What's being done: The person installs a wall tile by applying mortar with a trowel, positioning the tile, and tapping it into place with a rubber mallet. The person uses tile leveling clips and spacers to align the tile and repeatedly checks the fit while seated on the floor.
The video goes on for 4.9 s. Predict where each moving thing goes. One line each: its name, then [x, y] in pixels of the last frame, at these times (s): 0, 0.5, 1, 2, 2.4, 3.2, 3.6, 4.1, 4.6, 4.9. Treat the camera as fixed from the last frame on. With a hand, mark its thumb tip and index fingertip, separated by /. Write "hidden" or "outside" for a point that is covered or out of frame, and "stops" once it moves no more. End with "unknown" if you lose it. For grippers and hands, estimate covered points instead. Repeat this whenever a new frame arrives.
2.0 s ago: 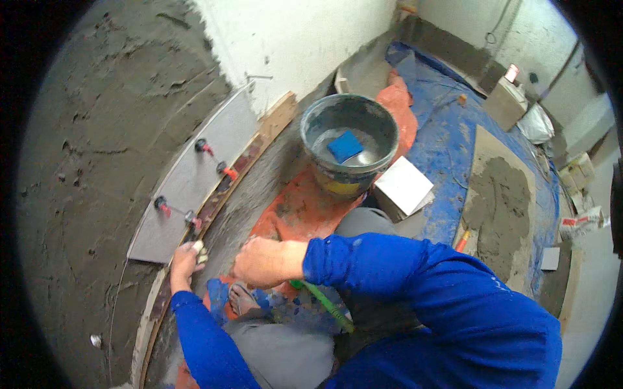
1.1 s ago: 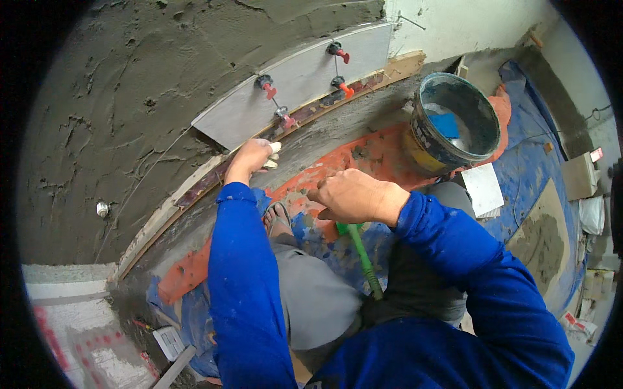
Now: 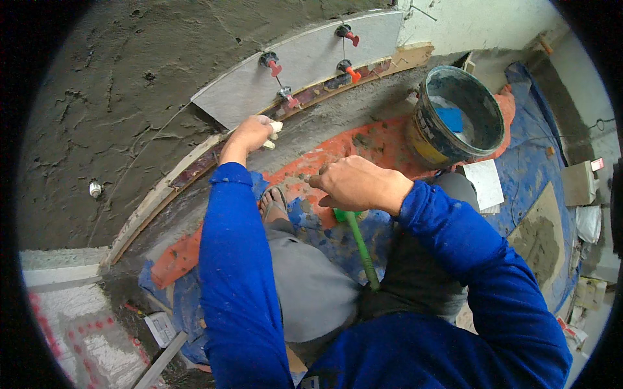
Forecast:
right hand: [326, 204]/[320, 184] [327, 206]/[320, 184] [328, 206]/[319, 184] [329, 212]/[322, 194] [328, 214]/[322, 196] stops

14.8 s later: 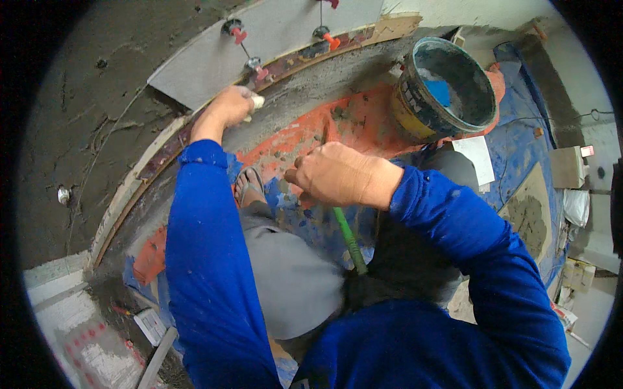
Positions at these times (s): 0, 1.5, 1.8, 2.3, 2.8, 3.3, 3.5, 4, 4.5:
small crumpled white cloth: [256, 103] [239, 109] [239, 107] [240, 106] [240, 105] [241, 105] [242, 105] [246, 104] [249, 104]
left hand: [256, 102]/[255, 103] [239, 108]/[242, 106] [238, 109]/[241, 103] [237, 108]/[241, 103] [238, 107]/[242, 101] [240, 105]/[243, 103] [240, 106]/[243, 103] [247, 103]/[247, 102] [248, 104]/[250, 103]

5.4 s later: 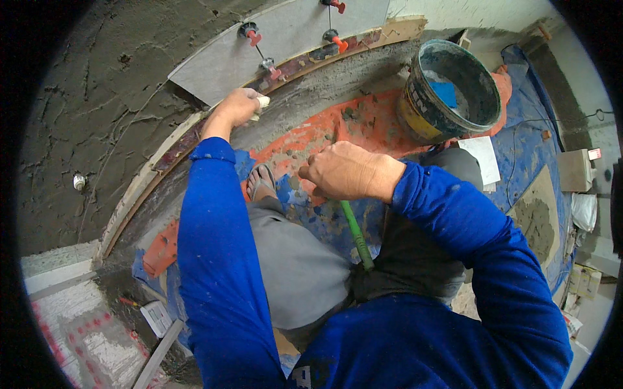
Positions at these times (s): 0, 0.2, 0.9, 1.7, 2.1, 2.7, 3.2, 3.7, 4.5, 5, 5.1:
right hand: [321, 194]/[316, 175] [317, 189]/[316, 172] [317, 187]/[314, 170] [313, 187]/[313, 170] [316, 187]/[314, 171] [313, 184]/[314, 170] [321, 189]/[315, 172] stops

